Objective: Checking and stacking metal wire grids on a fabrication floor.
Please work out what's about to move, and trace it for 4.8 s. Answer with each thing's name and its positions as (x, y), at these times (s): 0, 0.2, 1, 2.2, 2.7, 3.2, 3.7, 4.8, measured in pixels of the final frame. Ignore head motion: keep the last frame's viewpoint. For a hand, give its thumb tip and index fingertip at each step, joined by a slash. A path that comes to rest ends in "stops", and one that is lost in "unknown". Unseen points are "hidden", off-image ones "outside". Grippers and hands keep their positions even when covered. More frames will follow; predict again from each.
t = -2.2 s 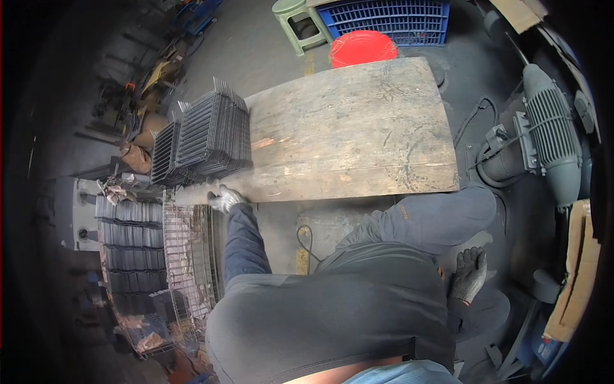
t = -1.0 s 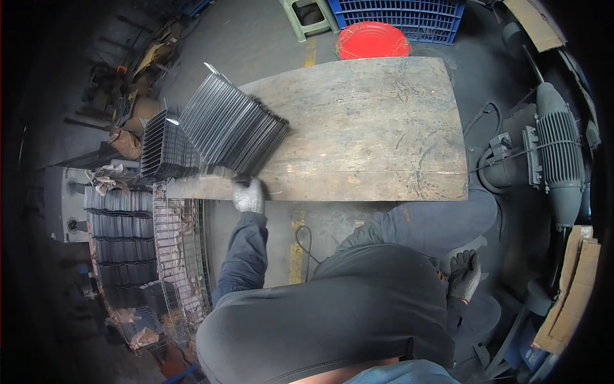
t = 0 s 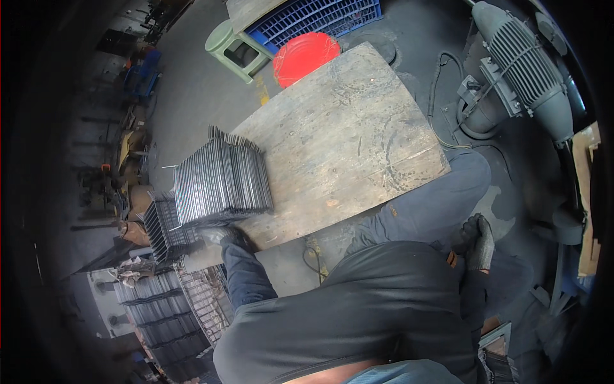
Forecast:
stack of bent metal wire grids: (216, 178) (216, 172) (242, 153) (247, 154) (249, 152) (255, 162) (273, 177) (296, 156)
stack of bent metal wire grids: (244, 197) (244, 194) (275, 180) (280, 183) (282, 182) (290, 189) (297, 200) (311, 204)
left hand: (198, 223)/(201, 222) (212, 237)/(222, 232) (303, 217)/(299, 205) (221, 200)/(226, 191) (230, 216)/(240, 203) (235, 216)/(252, 200) (225, 206)/(251, 189) (227, 176)/(251, 160)
right hand: (482, 218)/(478, 220) (478, 213)/(474, 221) (483, 214)/(477, 212) (490, 212)/(485, 208) (351, 190)/(355, 166) (336, 186)/(340, 175) (358, 211)/(357, 199) (330, 193)/(340, 120)

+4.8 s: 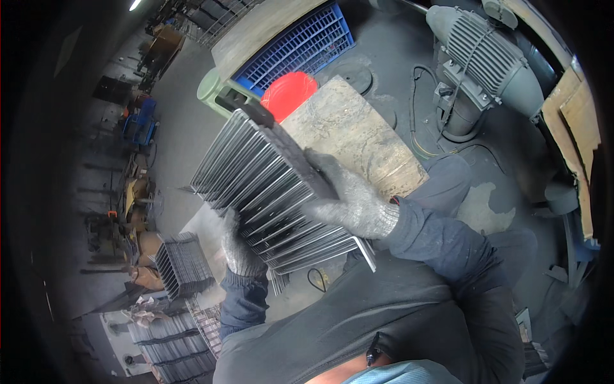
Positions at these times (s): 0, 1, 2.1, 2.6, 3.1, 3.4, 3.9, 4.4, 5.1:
stack of bent metal wire grids: (280, 187) (348, 145) (353, 150) (356, 149) (340, 134) (343, 149) (356, 132) (366, 144) (332, 155)
left hand: (226, 209)/(246, 195) (311, 152)/(305, 146) (317, 151)/(291, 119) (313, 124)/(330, 131) (297, 124)/(317, 121) (312, 175)/(311, 158) (319, 91)/(333, 91) (358, 94)/(363, 93) (328, 108)/(333, 112)
right hand: (306, 212)/(312, 153) (367, 110)/(353, 88) (385, 122)/(388, 110) (373, 116)/(365, 122) (371, 136)/(381, 93) (385, 179)/(399, 104) (380, 124)/(402, 83) (391, 140)/(391, 133) (344, 166)/(373, 162)

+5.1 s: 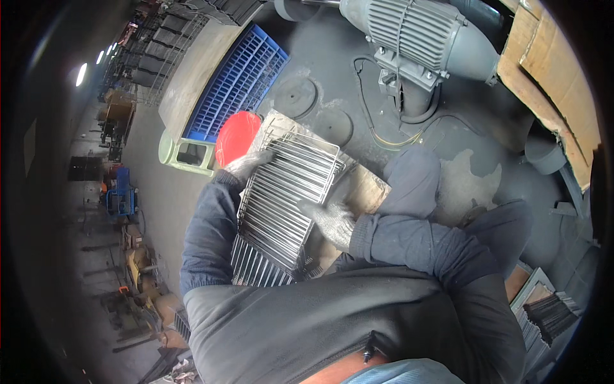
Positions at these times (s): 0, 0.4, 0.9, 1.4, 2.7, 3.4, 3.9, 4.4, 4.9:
left hand: (269, 154)/(277, 154) (279, 158)/(283, 156) (256, 243)/(249, 206) (257, 229)/(248, 202) (246, 215)/(243, 205) (240, 219)/(242, 209) (246, 218)/(244, 209) (239, 219)/(240, 204) (227, 218)/(224, 205)
right hand: (300, 209)/(333, 187) (326, 209)/(329, 197) (357, 176)/(341, 147) (348, 174)/(343, 140) (352, 181)/(343, 152) (347, 180)/(344, 168) (348, 175)/(344, 164) (326, 171)/(320, 163) (330, 170)/(327, 161)

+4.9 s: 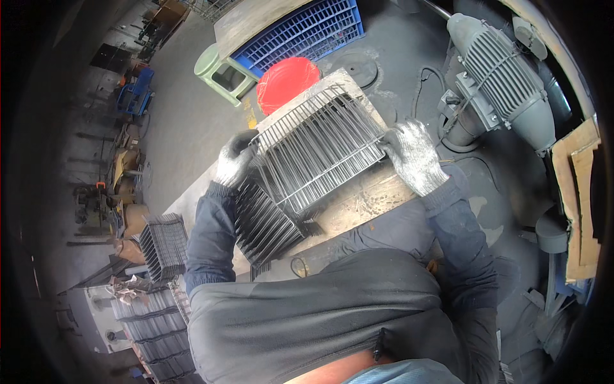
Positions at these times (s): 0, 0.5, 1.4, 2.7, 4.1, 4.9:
stack of bent metal wire grids: (268, 226) (268, 226) (268, 226) (268, 226) (254, 212) (258, 208)
left hand: (253, 148)/(255, 134) (264, 159)/(264, 141) (268, 160)/(265, 148) (291, 213)/(274, 189) (315, 243)/(316, 226) (237, 135)/(242, 137)
right hand: (383, 147)/(385, 137) (385, 165)/(387, 147) (386, 153)/(393, 140) (387, 166)/(398, 135) (397, 163)/(403, 147) (398, 161)/(406, 144)

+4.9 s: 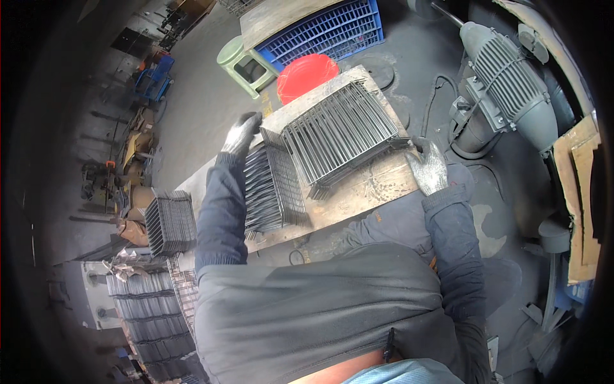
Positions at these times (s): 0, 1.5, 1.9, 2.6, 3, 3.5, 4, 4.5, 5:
stack of bent metal wire grids: (270, 185) (282, 201) (282, 201) (282, 201) (282, 201) (282, 201) (282, 201) hidden hidden
single bent metal wire grid: hidden (345, 130) (343, 128) (380, 114) (472, 174) (519, 256) (512, 252) (514, 272) (514, 261)
left hand: (256, 116)/(261, 119) (312, 113)/(308, 110) (310, 105)/(307, 106) (332, 79)/(333, 88) (468, 130)/(469, 116) (535, 230)/(559, 212) (517, 230)/(515, 222) (521, 247)/(519, 241) (519, 235)/(516, 228)
right hand: (408, 154)/(416, 139) (403, 158)/(407, 134) (404, 158)/(411, 135) (436, 161)/(439, 146) (508, 215)/(542, 211) (530, 276)/(530, 275) (520, 275)/(517, 273) (522, 293)/(522, 291) (524, 283)/(526, 281)

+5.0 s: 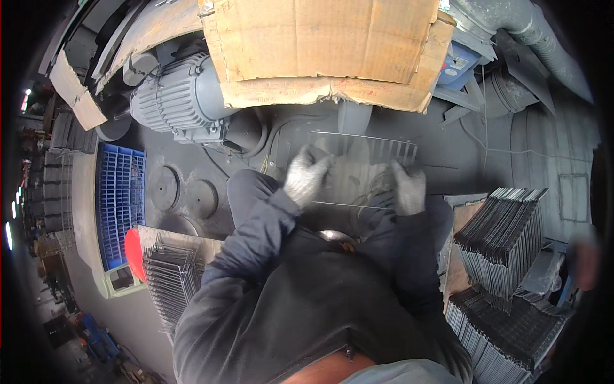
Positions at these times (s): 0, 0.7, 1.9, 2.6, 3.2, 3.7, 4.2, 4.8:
single bent metal wire grid: (360, 171) (379, 175) (348, 173) (311, 167) (346, 187) (349, 184) (324, 174) (336, 173)
left hand: (332, 158)/(326, 155) (347, 162)/(345, 161) (320, 159)/(317, 160) (285, 156)/(287, 153) (331, 192)/(312, 168) (327, 171)/(319, 168) (301, 157)/(297, 159) (309, 157)/(309, 158)
right hand: (395, 161)/(396, 154) (411, 167)/(410, 159) (386, 162)/(388, 159) (356, 155)/(352, 149) (359, 198)/(373, 174) (397, 183)/(405, 169) (369, 159)/(368, 157) (375, 161)/(374, 161)

